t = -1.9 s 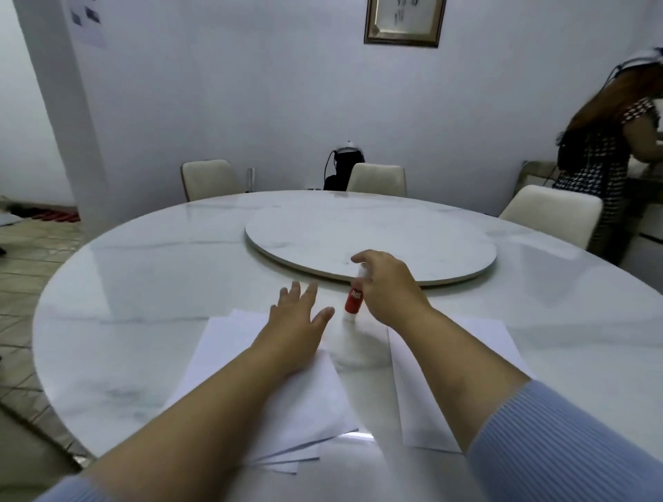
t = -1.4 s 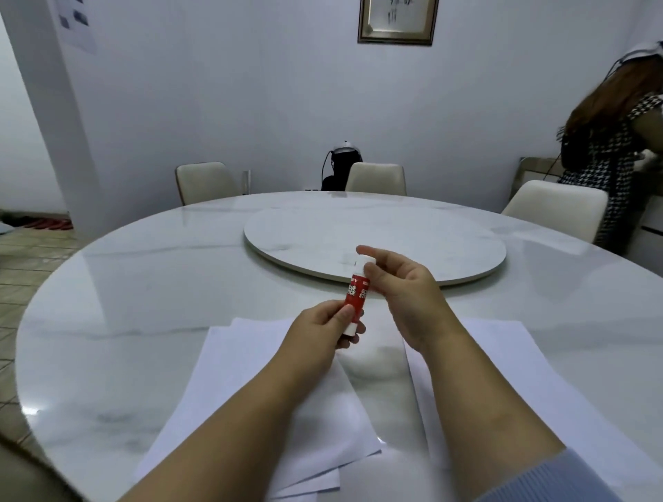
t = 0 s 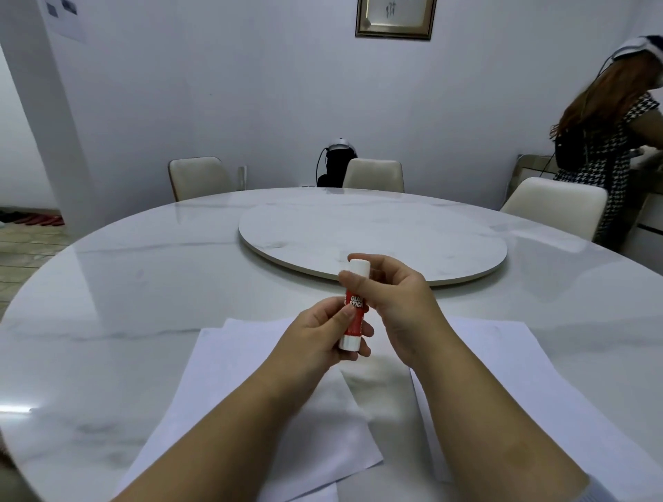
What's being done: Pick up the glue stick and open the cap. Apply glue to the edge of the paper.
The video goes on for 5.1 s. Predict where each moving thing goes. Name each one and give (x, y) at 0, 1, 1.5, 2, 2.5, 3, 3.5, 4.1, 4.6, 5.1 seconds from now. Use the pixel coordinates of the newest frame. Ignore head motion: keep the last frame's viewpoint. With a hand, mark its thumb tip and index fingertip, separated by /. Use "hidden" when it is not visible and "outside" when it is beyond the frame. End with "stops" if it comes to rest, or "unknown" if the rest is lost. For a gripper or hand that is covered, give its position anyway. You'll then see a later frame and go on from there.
red and white glue stick: (354, 313) (311, 288) (308, 291) (318, 287) (323, 286) (377, 277) (409, 272) (369, 306) (363, 363) (509, 359)
small white glue cap: (358, 269) (381, 298) (389, 296) stops
white paper sheet: (306, 424) (306, 424) (306, 424) (306, 424) (306, 424) (306, 424) (288, 398) (306, 415) (308, 415) (292, 425)
left hand: (352, 304)/(372, 308) (310, 284)/(319, 283) (304, 283)/(310, 284) (313, 283)/(319, 272) (323, 285)/(334, 275) (313, 282)/(302, 285) (309, 372)/(307, 319) (335, 368)/(333, 326) (323, 362)/(331, 325) (320, 391)/(363, 362)
right hand: (339, 275)/(343, 260) (389, 310)/(376, 302) (310, 328)/(325, 311) (324, 314)/(344, 334) (345, 296)/(345, 354) (398, 268)/(390, 281) (432, 265)/(425, 280) (374, 285)/(368, 303) (357, 335)/(372, 356) (547, 324)/(507, 343)

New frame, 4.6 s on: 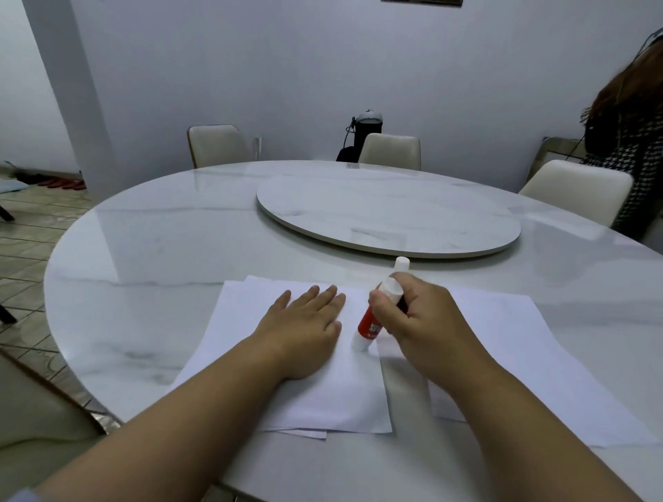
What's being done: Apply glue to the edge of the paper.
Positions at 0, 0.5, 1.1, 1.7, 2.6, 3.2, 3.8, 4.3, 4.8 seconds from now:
red and white glue stick: (375, 316) (511, 311) (391, 278) (428, 331) (357, 286) (477, 321) (389, 286) (427, 364) (392, 224)
white paper sheet: (321, 362) (308, 368) (304, 355) (302, 350) (313, 366) (300, 377) (310, 353) (305, 356) (304, 358)
left hand: (337, 317)/(346, 286) (333, 341)/(374, 320) (355, 345)/(351, 302) (356, 349)/(357, 304) (336, 332)/(331, 293) (333, 354)/(353, 315) (341, 346)/(352, 307) stops
right hand: (372, 290)/(384, 311) (550, 283)/(510, 296) (395, 262)/(388, 274) (440, 297)/(427, 321) (358, 280)/(351, 282) (501, 289)/(472, 312) (390, 279)/(382, 282) (423, 332)/(418, 347) (392, 219)/(385, 218)

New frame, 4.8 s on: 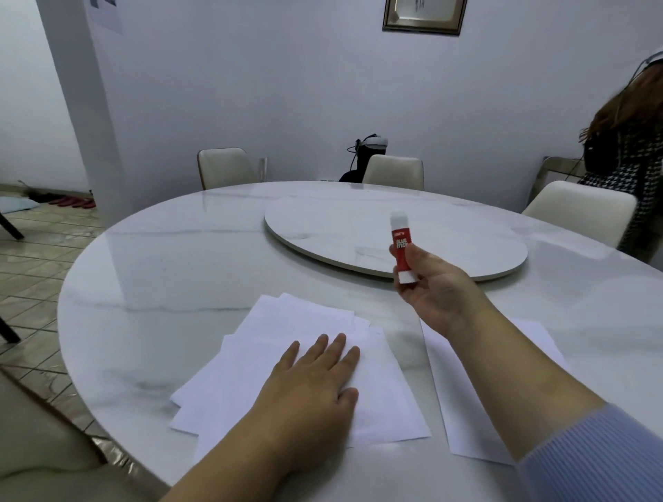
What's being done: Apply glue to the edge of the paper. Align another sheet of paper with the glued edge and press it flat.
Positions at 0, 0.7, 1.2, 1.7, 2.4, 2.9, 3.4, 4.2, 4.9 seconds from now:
red and white glue stick: (403, 252) (386, 272) stops
white paper sheet: (316, 388) (316, 388) (337, 380) (359, 410) (359, 410) (359, 410) hidden hidden hidden
white paper sheet: (497, 388) (497, 388) (572, 411) (509, 320) (358, 391) (365, 396) (367, 398) (363, 415) (340, 397)
left hand: (352, 376)/(362, 331) (355, 376)/(365, 329) (377, 372)/(381, 325) (397, 343)/(325, 246) (266, 376)/(269, 367) (259, 397)/(258, 369) (253, 399)/(254, 366) (257, 399)/(268, 376) (315, 357)/(303, 315)
right hand: (403, 246)/(395, 245) (405, 265)/(426, 244) (502, 370)/(508, 340) (479, 261)/(451, 246) (407, 378)/(410, 341) (402, 385)/(417, 329) (400, 394)/(415, 329) (402, 390)/(415, 315) (353, 362)/(371, 325)

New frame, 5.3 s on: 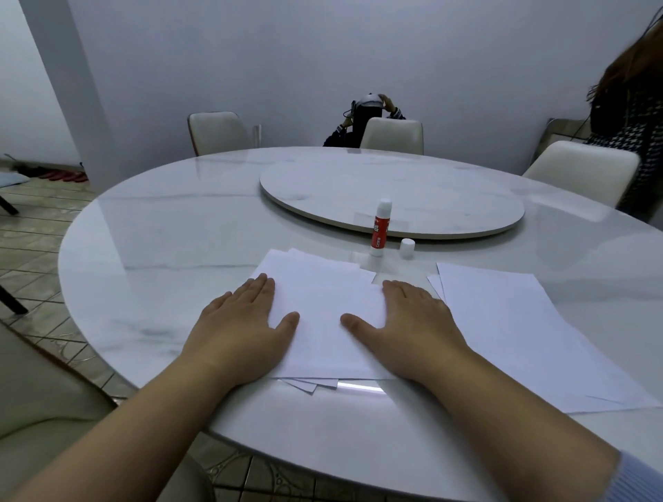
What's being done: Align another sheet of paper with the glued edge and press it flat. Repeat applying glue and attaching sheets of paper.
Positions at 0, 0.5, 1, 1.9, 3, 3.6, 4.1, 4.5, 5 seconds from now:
red and white glue stick: (380, 229) (380, 229) (380, 229) (391, 214) (399, 267) (476, 260) (390, 235) (378, 276) (474, 290)
white paper sheet: (306, 268) (306, 268) (306, 268) (306, 321) (319, 330) (332, 343) (329, 348) (334, 349) (318, 354)
white paper sheet: (304, 387) (304, 387) (304, 387) (304, 387) (340, 273) (264, 293) (407, 324) (411, 341) (402, 342)
white paper sheet: (323, 329) (364, 297) (474, 181) (466, 218) stops
left hand: (292, 305)/(271, 266) (274, 273)/(260, 255) (312, 316)/(284, 267) (310, 324)/(301, 273) (367, 323)/(368, 280) (352, 317)/(364, 282) (349, 310)/(344, 274) (349, 309)/(344, 274) (346, 331)/(366, 294)
right hand: (344, 311)/(383, 282) (408, 289)/(394, 253) (497, 219)/(494, 200) (381, 210)/(398, 212) (389, 268)/(393, 265) (476, 247)/(479, 246) (384, 231)/(388, 231) (374, 268)/(381, 274) (481, 280)/(468, 280)

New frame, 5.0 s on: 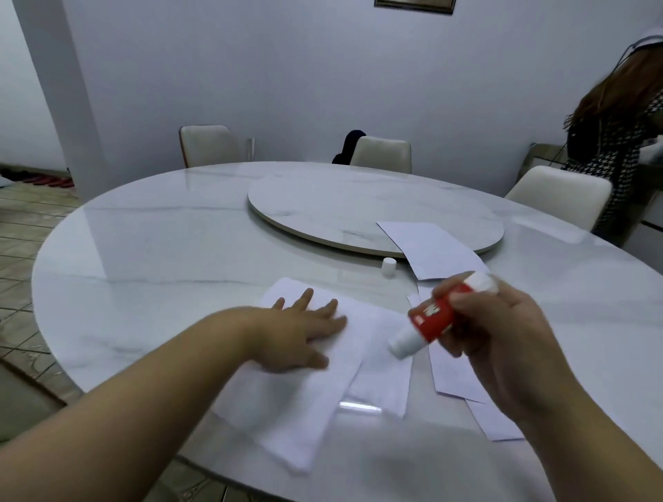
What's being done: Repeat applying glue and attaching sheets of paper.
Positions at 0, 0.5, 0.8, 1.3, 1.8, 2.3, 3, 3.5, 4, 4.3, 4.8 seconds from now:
red and white glue stick: (440, 315) (408, 274) (379, 298) (433, 321) (351, 255) (353, 299) (398, 232) (360, 249) stops
white paper sheet: (295, 373) (300, 360) (297, 359) (316, 365) (311, 368) (309, 367) (306, 358) (299, 351) (328, 356) stops
white paper sheet: (378, 362) (371, 412) (367, 422) (377, 411) (363, 423) (365, 424) (395, 401) (368, 419) stops
white paper sheet: (466, 357) (466, 357) (466, 357) (466, 357) (466, 357) (466, 357) (466, 357) (466, 357) (502, 346) (524, 237) (369, 249)
left hand: (323, 350)/(346, 312) (355, 353)/(354, 306) (352, 359)/(351, 308) (332, 373)/(364, 329) (325, 337)/(312, 293) (326, 338)/(308, 292) (339, 382)/(323, 309) (361, 361)/(314, 304) (372, 332)/(332, 293) (339, 249)/(356, 289) (278, 237)/(299, 234)
right hand: (449, 304)/(437, 305) (406, 271)/(406, 271) (376, 295)/(375, 296) (437, 311)/(427, 311) (350, 250)/(350, 247) (349, 293)/(352, 295) (385, 242)/(397, 222) (370, 240)/(394, 227) (509, 376)/(531, 375) (582, 252)/(549, 226) (474, 271)/(433, 204)

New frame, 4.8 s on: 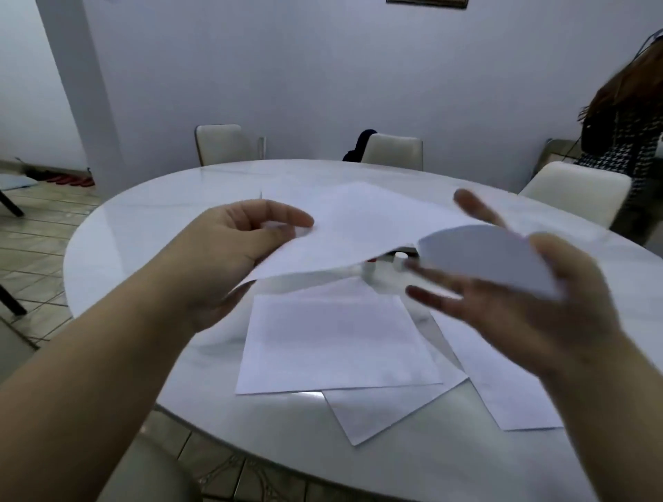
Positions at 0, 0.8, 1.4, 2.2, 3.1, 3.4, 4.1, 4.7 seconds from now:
white paper sheet: (383, 233) (332, 328) (330, 335) (330, 336) (334, 341) (335, 340) (447, 232) (444, 241)
left hand: (295, 227)/(315, 223) (264, 332)/(270, 323) (261, 350)/(269, 333) (258, 352)/(274, 338) (308, 316)/(298, 281) (304, 319)/(280, 276) (271, 278)/(268, 262) (313, 326)/(316, 295)
right hand: (484, 259)/(444, 196) (386, 343)/(390, 322) (387, 352)/(391, 331) (386, 355)/(391, 333) (360, 314)/(372, 286) (352, 316)/(380, 276) (522, 206)/(529, 177) (472, 258)/(480, 243)

